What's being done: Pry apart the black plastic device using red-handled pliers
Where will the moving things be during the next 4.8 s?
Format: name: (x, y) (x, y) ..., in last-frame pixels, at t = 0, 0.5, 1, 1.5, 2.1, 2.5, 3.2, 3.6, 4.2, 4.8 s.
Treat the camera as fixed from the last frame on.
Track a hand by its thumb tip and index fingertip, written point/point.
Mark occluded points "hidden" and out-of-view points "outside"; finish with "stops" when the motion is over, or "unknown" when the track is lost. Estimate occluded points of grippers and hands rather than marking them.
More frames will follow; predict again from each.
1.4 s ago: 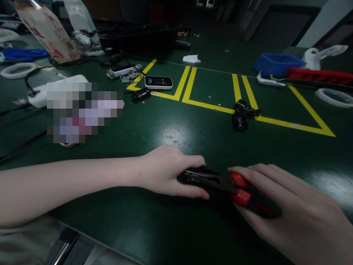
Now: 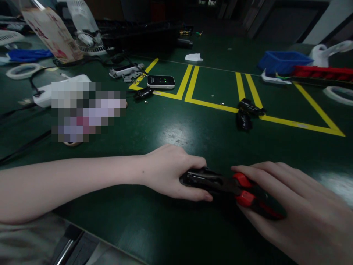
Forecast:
red-handled needle-nose pliers: (240, 189) (239, 189) (240, 188) (244, 188) (253, 190) (264, 177) (242, 167) (235, 166) stops
black plastic device: (200, 179) (200, 179) (201, 178) (201, 178) (199, 176) (197, 174) (191, 137) (223, 110) (231, 105) (231, 105)
left hand: (213, 203)/(193, 181) (216, 207)/(189, 182) (215, 202)/(197, 180) (217, 206)/(190, 182) (213, 204)/(195, 182) (209, 191)/(206, 161) (198, 142)/(198, 129) (224, 114)/(223, 103) (218, 107)/(216, 97) (154, 102)/(152, 93)
right hand: (243, 188)/(231, 172) (248, 183)/(232, 170) (241, 190)/(230, 175) (250, 182)/(235, 169) (250, 188)/(240, 173) (255, 182)/(250, 160) (239, 178)/(234, 156) (233, 174)/(227, 153) (234, 173)/(228, 149) (234, 176)/(229, 150)

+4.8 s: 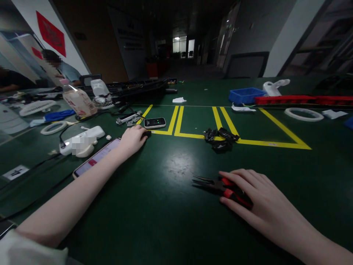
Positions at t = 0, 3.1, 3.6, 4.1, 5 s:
red-handled needle-nose pliers: (224, 188) (247, 217) hidden hidden (247, 217)
black plastic device: (143, 134) (190, 203) (192, 205) (192, 202) (189, 211)
left hand: (150, 138)/(148, 131) (204, 221)/(212, 197) (204, 220)/(211, 196) (207, 221)/(212, 192) (212, 240)/(201, 217)
right hand: (224, 199)/(217, 174) (247, 231)/(236, 196) unknown

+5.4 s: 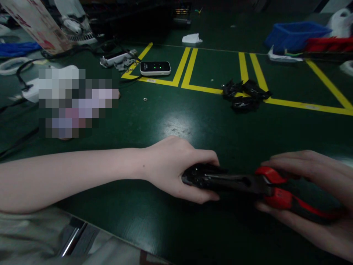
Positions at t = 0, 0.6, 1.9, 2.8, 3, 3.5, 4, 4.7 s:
red-handled needle-nose pliers: (271, 188) (264, 189) (263, 189) (259, 187) (263, 186) (264, 187) (261, 189) (264, 187)
right hand: (258, 200)/(258, 166) (263, 203)/(261, 175) (260, 201)/(253, 174) (259, 200)/(250, 169) (260, 197)/(253, 169) (257, 196)/(253, 170) (259, 199)/(250, 172) (264, 196)/(253, 172)

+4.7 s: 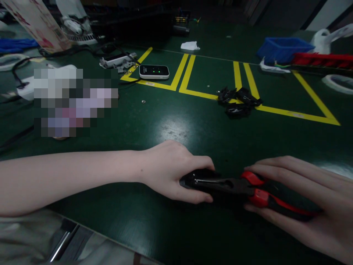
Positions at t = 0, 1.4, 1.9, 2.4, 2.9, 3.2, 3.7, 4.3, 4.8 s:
red-handled needle-nose pliers: (254, 188) (248, 187) (249, 187) (252, 188) (249, 184) (253, 184) (264, 196) (257, 191) (250, 193)
black plastic device: (199, 181) (199, 184) (198, 184) (198, 183) (194, 185) (193, 192) (196, 194) (189, 181) (188, 186)
left hand: (211, 204)/(210, 176) (211, 207)/(208, 178) (209, 208)/(208, 180) (201, 205)/(217, 174) (195, 213)/(212, 172) (197, 237)/(197, 178) (183, 244)/(223, 171) (185, 225)/(205, 176) (176, 228)/(205, 182)
right hand: (254, 197)/(244, 174) (249, 195)/(238, 170) (252, 193)/(238, 172) (254, 190)/(241, 171) (253, 190)/(243, 172) (256, 187)/(246, 169) (267, 195)/(252, 172) (244, 201)/(243, 175) (238, 207)/(235, 177)

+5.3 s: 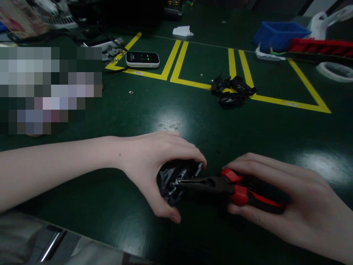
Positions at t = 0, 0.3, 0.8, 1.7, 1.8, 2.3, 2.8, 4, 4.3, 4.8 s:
red-handled needle-nose pliers: (234, 186) (242, 187) (233, 188) (238, 189) (239, 187) (237, 186) (239, 186) (240, 182) (234, 185) (241, 186)
left hand: (168, 215)/(200, 176) (167, 219)/(193, 178) (167, 216)/(198, 177) (167, 213)/(193, 180) (169, 216)/(194, 180) (169, 214)/(192, 179) (164, 229)/(188, 180) (166, 218)/(188, 180) stops
right hand: (226, 202)/(223, 177) (237, 196)/(227, 169) (231, 200)/(222, 173) (236, 199)/(227, 170) (235, 197)/(228, 169) (227, 201)/(226, 172) (230, 199)/(227, 172) (229, 193)/(227, 170) (224, 200)/(220, 174) (231, 193)/(228, 169)

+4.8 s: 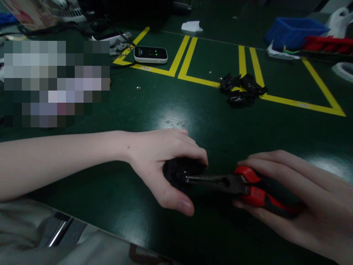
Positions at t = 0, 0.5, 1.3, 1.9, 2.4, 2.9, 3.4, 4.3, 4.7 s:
red-handled needle-nose pliers: (249, 185) (242, 187) (246, 186) (241, 185) (247, 185) (249, 187) (243, 190) (243, 188) (248, 190)
left hand: (170, 213)/(194, 178) (171, 215)/(198, 178) (163, 224)/(192, 178) (174, 220)/(202, 173) (173, 219)/(196, 176) (169, 213)/(195, 176) (176, 219)/(196, 174) (181, 220)/(200, 176) (181, 218)/(198, 175)
right hand: (239, 193)/(235, 169) (237, 190)/(228, 173) (240, 190)/(230, 169) (242, 187)/(228, 175) (247, 190)/(236, 172) (254, 182)/(238, 164) (239, 192)/(229, 177) (243, 191)/(231, 173) (258, 192)/(237, 168)

